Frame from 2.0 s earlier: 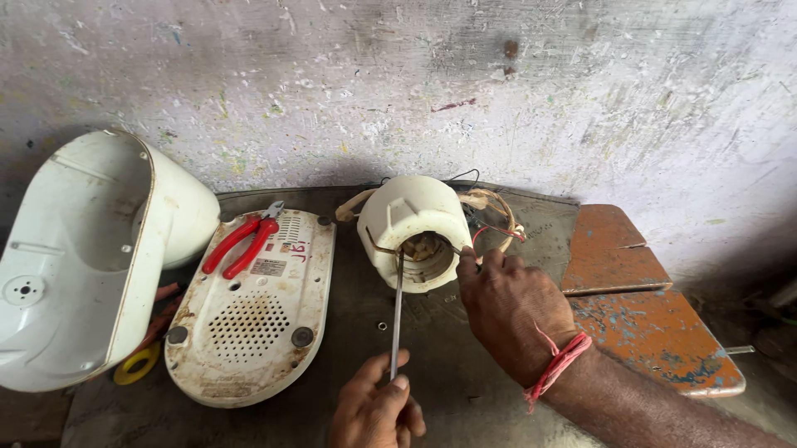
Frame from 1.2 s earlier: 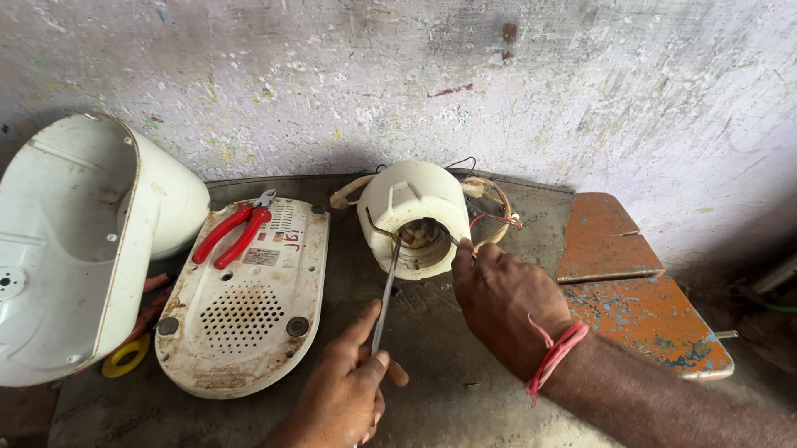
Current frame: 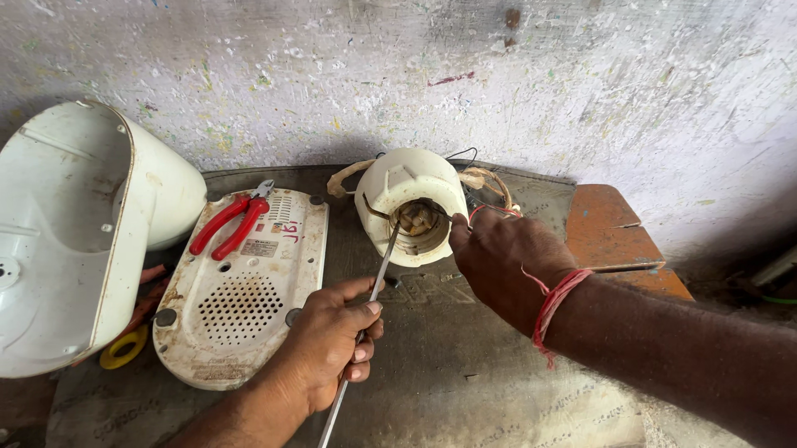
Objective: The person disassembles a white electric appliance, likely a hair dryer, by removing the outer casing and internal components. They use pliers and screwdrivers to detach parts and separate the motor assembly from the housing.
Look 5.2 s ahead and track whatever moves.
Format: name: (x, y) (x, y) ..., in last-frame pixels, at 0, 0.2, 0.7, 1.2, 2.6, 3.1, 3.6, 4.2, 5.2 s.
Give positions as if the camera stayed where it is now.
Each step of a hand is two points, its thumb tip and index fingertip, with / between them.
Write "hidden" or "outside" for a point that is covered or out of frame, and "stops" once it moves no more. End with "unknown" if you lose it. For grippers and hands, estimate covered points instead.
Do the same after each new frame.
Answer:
white cylindrical motor housing: (410, 207) (405, 208) (411, 207) (411, 206) (415, 213) (411, 266) (411, 266) (396, 220) (399, 216)
long screwdriver with blue and red handle: (352, 356) (352, 353) (350, 349) (342, 348) (337, 352) (344, 388) (320, 291) (352, 297) (352, 297)
green-handled screwdriver: (462, 225) (463, 226) (473, 228) (483, 230) (496, 243) (535, 271) (499, 259) (528, 282) (528, 282)
left hand: (374, 309)/(376, 289) (377, 315)/(382, 298) (384, 344)/(377, 326) (377, 348)/(371, 331) (366, 356)/(360, 344) (360, 394)/(355, 379) (314, 217)/(328, 238) (365, 215)/(338, 174) (408, 202)/(375, 160)
right hand: (483, 258)/(474, 223) (482, 254)/(469, 221) (490, 254)/(468, 217) (509, 260)/(472, 218) (526, 273)/(495, 241) (536, 281)/(510, 253) (483, 268)/(495, 255) (434, 291)/(450, 256) (410, 248)/(405, 227)

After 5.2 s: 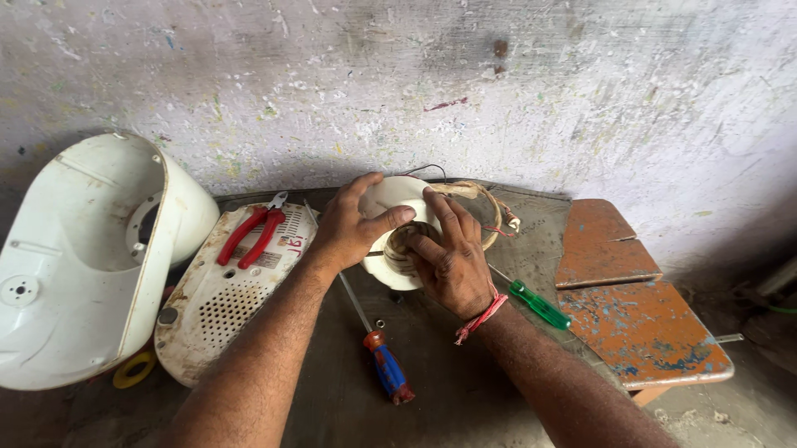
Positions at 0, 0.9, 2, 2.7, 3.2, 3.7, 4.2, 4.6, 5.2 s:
long screwdriver with blue and red handle: (355, 302) (355, 302) (353, 306) (250, 360) (359, 353) (290, 326) (228, 240) (274, 291) (311, 185)
left hand: (409, 216)/(377, 177) (394, 257)/(347, 197) (339, 299)/(345, 287) (266, 333)/(255, 320) (362, 325)/(360, 314) (363, 269)/(365, 245) (356, 223)/(365, 223) (387, 236)/(384, 230) (346, 273)/(342, 262)
right hand: (411, 259)/(405, 239) (422, 269)/(442, 200) (435, 259)/(455, 202) stops

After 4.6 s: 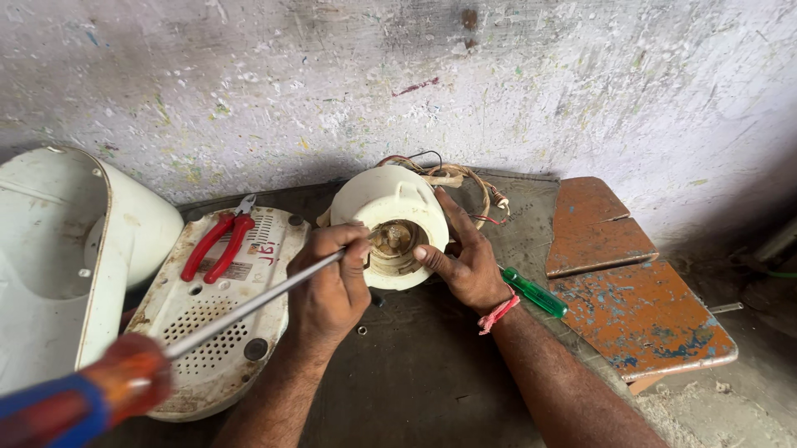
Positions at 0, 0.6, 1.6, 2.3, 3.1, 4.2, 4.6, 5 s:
long screwdriver with blue and red handle: (212, 329) (247, 200) (292, 259) stops
green-handled screwdriver: (517, 281) (517, 281) (517, 281) (517, 281) (517, 281) (445, 295) (457, 291) (437, 284)
red-handled cutting pliers: (223, 239) (223, 239) (249, 225) (349, 263) (349, 250) stops
left hand: (359, 239)/(355, 232) (317, 283)/(313, 271) (252, 256)/(226, 201) (334, 297)/(328, 271) (336, 295)/(327, 259) (358, 297)/(343, 255) (347, 315)/(337, 251) (346, 304)/(332, 271)
right hand: (414, 252)/(439, 194) (416, 251)/(437, 196) (414, 251)/(436, 194) (414, 255)/(435, 194) (410, 264)/(438, 208) (452, 336)/(443, 291) (457, 323)/(453, 264) (452, 316)/(465, 306)

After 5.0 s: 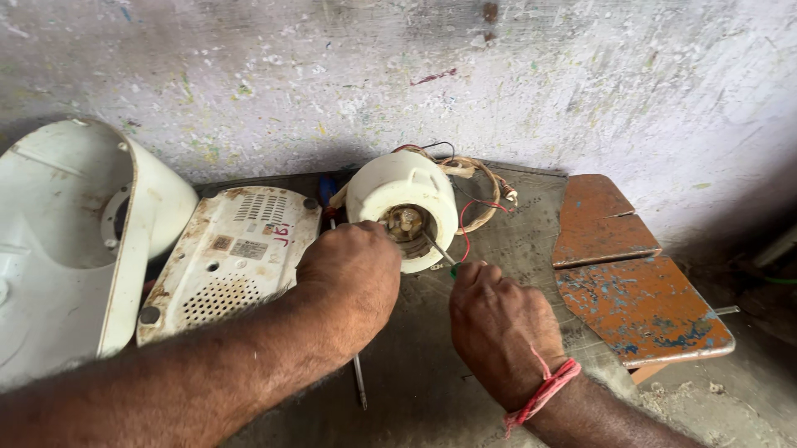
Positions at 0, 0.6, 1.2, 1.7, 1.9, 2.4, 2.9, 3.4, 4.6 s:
white cylindrical motor housing: (401, 210) (406, 211) (408, 207) (417, 210) (426, 213) (417, 209) stops
green-handled screwdriver: (456, 269) (463, 280) (481, 235) (480, 199) (487, 209) (492, 275) (492, 235) (491, 222) (485, 218)
red-handled cutting pliers: (377, 234) (374, 235) (359, 258) (336, 235) (373, 229) (386, 313) (416, 293) (428, 285) (429, 285)
left hand: (367, 285)/(355, 251) (345, 284)/(340, 252) (339, 310)/(318, 267) (365, 281)/(335, 262) (402, 267)/(371, 233) (397, 356)/(364, 298) (432, 311)/(410, 292) (433, 293)/(442, 281) (445, 297)/(448, 273)
right hand: (471, 300)/(483, 292) (488, 306)/(492, 303) (445, 269)/(480, 230) (455, 238)/(467, 194) (456, 238)/(474, 197) (508, 300)/(493, 258) (510, 272)/(475, 221) (510, 258)/(483, 221) (526, 241)/(527, 226)

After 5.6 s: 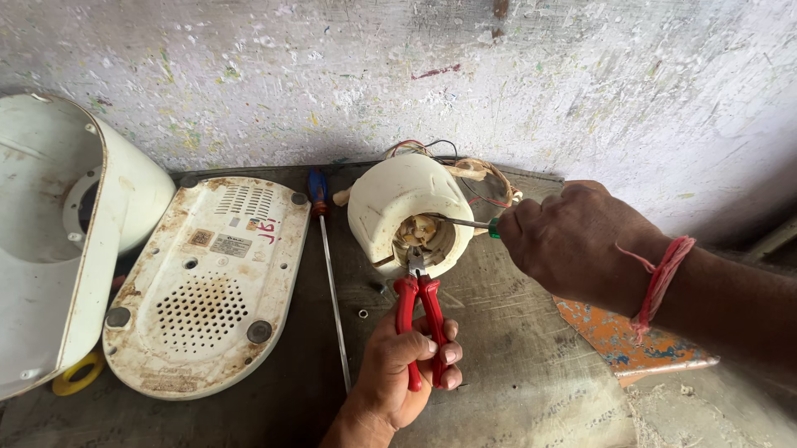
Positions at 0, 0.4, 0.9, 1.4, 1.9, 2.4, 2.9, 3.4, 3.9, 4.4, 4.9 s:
green-handled screwdriver: (494, 228) (496, 225) (501, 225) (499, 223) (567, 253) (529, 284) (529, 284) (523, 284) (519, 284) (523, 296) (498, 304)
red-handled cutting pliers: (418, 307) (419, 312) (420, 314) (420, 312) (424, 314) (414, 317) (413, 314) (417, 310) (413, 318) (402, 308) (409, 298)
left hand: (428, 348)/(435, 285) (427, 353)/(438, 287) (429, 355)/(438, 291) (429, 347)/(437, 288) (422, 314)/(442, 280) (399, 309)/(429, 283) (398, 301)/(424, 284) (406, 298)/(433, 281) (422, 302)/(423, 293) (413, 286)/(412, 283) (439, 309)/(411, 281)
right hand: (545, 250)/(533, 226) (547, 244)/(531, 217) (546, 243)/(538, 220) (546, 246)/(539, 222) (577, 279)/(581, 262) (437, 265)/(437, 232) (423, 251)/(415, 232) (434, 256)/(425, 231) (503, 302)/(519, 273) (537, 319)/(532, 293) (498, 323)/(496, 301)

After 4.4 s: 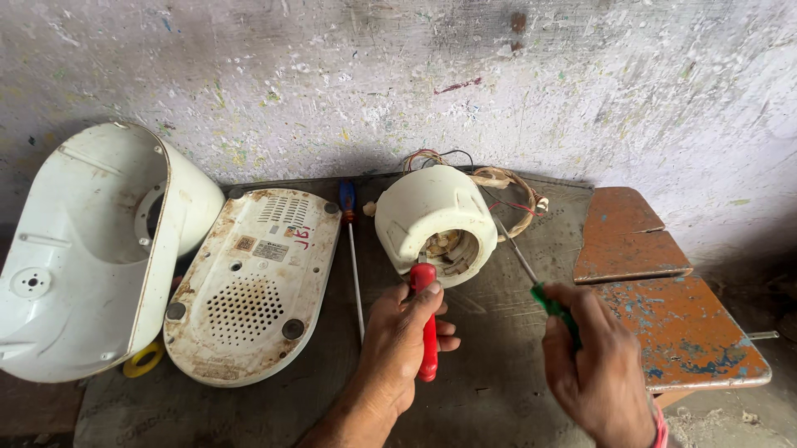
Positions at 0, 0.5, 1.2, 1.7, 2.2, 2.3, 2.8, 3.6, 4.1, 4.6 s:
green-handled screwdriver: (542, 294) (515, 301) (509, 291) (514, 288) (522, 290) (524, 291) (529, 289) (528, 291) (560, 332) (552, 259)
red-handled cutting pliers: (425, 306) (432, 297) (420, 300) (423, 297) (419, 301) (420, 300) (410, 298) (412, 298) (424, 350) (404, 321)
left hand: (434, 285)/(436, 284) (460, 307)/(435, 281) (449, 301)/(433, 296) (451, 308)/(433, 294) (438, 327)/(439, 299) (437, 330)/(439, 298) (423, 332)/(431, 294) (431, 326)/(434, 297) (443, 384)/(423, 328) (431, 263)/(392, 180)
right hand: (559, 320)/(554, 293) (519, 323)/(516, 300) (513, 311)/(514, 287) (509, 306)/(531, 300) (524, 314)/(537, 296) (525, 315)/(534, 295) (532, 314)/(537, 288) (525, 307)/(535, 290) (559, 340)/(556, 304) (552, 279)/(557, 249)

